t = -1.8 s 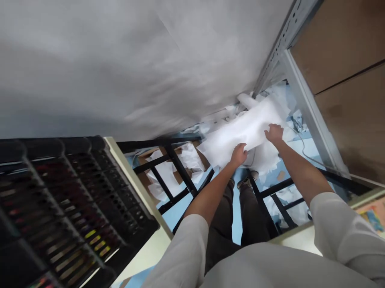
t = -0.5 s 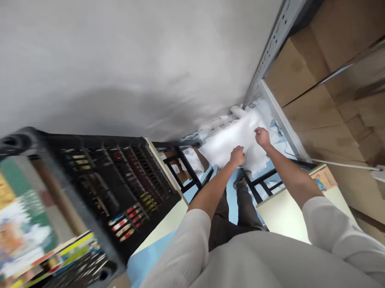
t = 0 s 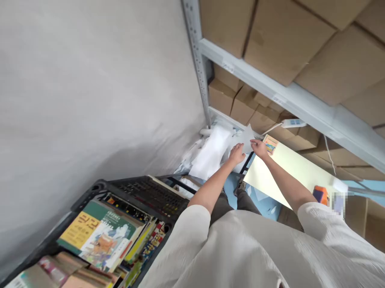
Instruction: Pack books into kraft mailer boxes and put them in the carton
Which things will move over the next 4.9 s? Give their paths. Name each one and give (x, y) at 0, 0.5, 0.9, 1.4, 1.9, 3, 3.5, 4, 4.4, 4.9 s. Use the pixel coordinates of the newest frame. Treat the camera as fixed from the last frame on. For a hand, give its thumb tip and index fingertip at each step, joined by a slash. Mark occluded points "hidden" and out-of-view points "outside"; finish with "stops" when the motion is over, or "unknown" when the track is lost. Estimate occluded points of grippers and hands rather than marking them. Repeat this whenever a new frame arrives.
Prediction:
white foam wrapping sheet: (241, 144) (273, 174) (277, 182) (275, 180) (268, 169) (266, 170) (270, 173) (273, 181) (278, 183) (282, 184)
small orange picture book: (269, 145) (269, 145) (269, 145) (269, 145) (269, 145) (271, 146) (281, 173) (278, 179) stops
left hand: (243, 154)/(245, 144) (270, 176)/(271, 170) (269, 185)/(268, 178) (265, 185)/(267, 177) (264, 170)/(266, 160) (259, 168)/(265, 153) (262, 169)/(266, 160) (269, 189)/(275, 181) (274, 189)/(280, 183) (272, 192)/(281, 186)
right hand: (252, 143)/(250, 141) (286, 182)/(283, 175) (290, 192)/(286, 186) (285, 192)/(283, 185) (279, 175)/(276, 172) (271, 154)/(272, 155) (283, 181)/(282, 183) (282, 191)/(281, 189) (285, 190)/(288, 190) (288, 191)/(287, 187)

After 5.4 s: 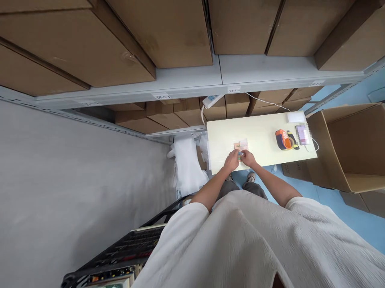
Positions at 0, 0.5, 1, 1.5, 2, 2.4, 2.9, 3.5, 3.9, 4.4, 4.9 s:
small orange picture book: (241, 149) (241, 149) (243, 150) (247, 146) (243, 147) (245, 147) stops
black and yellow utility knife: (293, 140) (293, 140) (293, 140) (293, 140) (293, 140) (293, 140) (293, 140) (290, 137) (290, 137) (282, 127) (238, 145)
left hand: (236, 159)/(240, 151) (238, 160)/(243, 153) (244, 154)/(245, 150) (249, 146)/(249, 146) (237, 151)/(237, 147) (240, 157)/(241, 150) (249, 153)/(251, 146) (259, 155)/(261, 149) (258, 154)/(259, 149) (248, 154)/(250, 148) (220, 159)/(223, 152)
right hand: (243, 157)/(240, 153) (249, 155)/(248, 151) (249, 153)/(250, 152) (252, 151)/(250, 148) (244, 159)/(242, 153) (249, 154)/(247, 150) (278, 146)/(274, 143) (292, 147)/(290, 143) (292, 146)/(291, 142) (279, 134)/(278, 132) (239, 149)/(240, 150)

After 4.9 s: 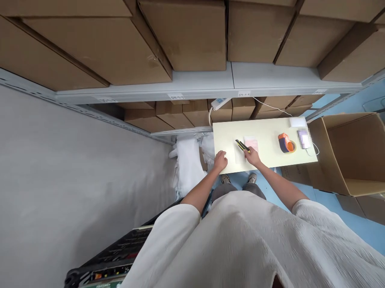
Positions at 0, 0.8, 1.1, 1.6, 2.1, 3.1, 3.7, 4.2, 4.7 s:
black and yellow utility knife: (243, 146) (240, 143) (240, 143) (239, 151) (240, 162) (264, 146) (305, 97) (301, 75) (308, 75)
left hand: (225, 159)/(227, 153) (229, 157)/(236, 150) (229, 158)/(236, 150) (226, 156)/(232, 148) (225, 159)/(229, 151) (227, 163)/(230, 156) (240, 150)/(242, 145) (242, 152)/(242, 148) (238, 154)/(238, 150)
right hand: (244, 150)/(245, 151) (241, 146)/(243, 146) (241, 147)/(243, 147) (240, 155)/(242, 155) (242, 166)/(243, 165) (264, 147)/(265, 154) (310, 100)/(301, 100) (303, 81)/(300, 76) (271, 124)/(266, 121)

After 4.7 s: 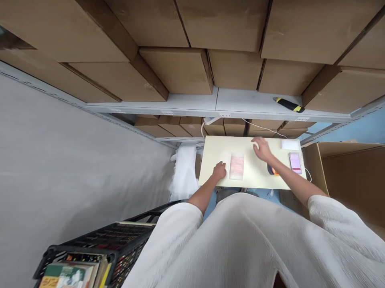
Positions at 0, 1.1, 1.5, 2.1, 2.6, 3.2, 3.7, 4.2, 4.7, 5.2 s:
white foam wrapping sheet: (236, 166) (238, 166) (233, 165) (223, 165) (223, 164) (211, 150) (211, 148) (209, 149) (215, 150) (215, 150)
small orange picture book: (237, 166) (239, 166) (234, 165) (223, 164) (223, 164) (211, 149) (211, 147) (209, 149) (215, 149) (215, 149)
left hand: (224, 170)/(226, 166) (209, 172)/(207, 161) (223, 172)/(225, 164) (220, 168)/(219, 161) (218, 171)/(220, 164) (211, 163)/(215, 158) (208, 163)/(212, 158) (208, 164)/(212, 159) (209, 180)/(209, 172) (200, 217)/(197, 207)
right hand: (255, 145)/(251, 142) (239, 170)/(247, 167) (238, 166)/(242, 167) (230, 168)/(231, 168) (229, 169)/(231, 166) (218, 155)/(221, 151) (218, 153)/(219, 151) (220, 157)/(220, 156) (220, 172)/(217, 171) (207, 201)/(206, 201)

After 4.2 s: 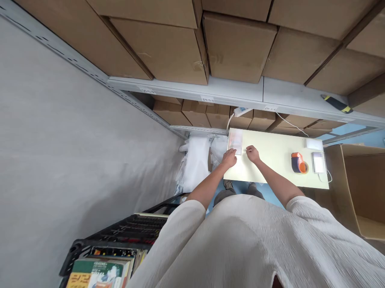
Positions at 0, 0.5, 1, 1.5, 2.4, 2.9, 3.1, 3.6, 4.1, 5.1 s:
kraft mailer box with white labels: hidden hidden outside outside outside outside outside outside outside (281, 174)
left hand: (234, 157)/(237, 151) (238, 173)/(237, 165) (233, 209)/(229, 198) outside outside outside outside outside outside (275, 188)/(281, 182)
right hand: (247, 151)/(247, 149) (249, 165)/(246, 164) (240, 193)/(238, 193) outside outside outside outside outside outside (289, 190)/(280, 181)

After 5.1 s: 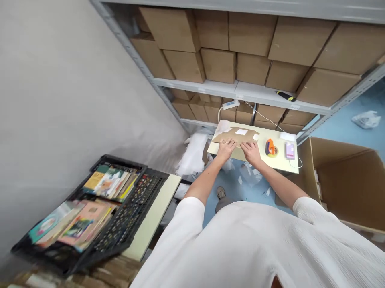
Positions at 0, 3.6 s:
kraft mailer box with white labels: (237, 137) (243, 125)
left hand: (232, 147)/(239, 144) (232, 119)/(231, 120)
right hand: (243, 150)/(238, 144) (261, 126)/(262, 124)

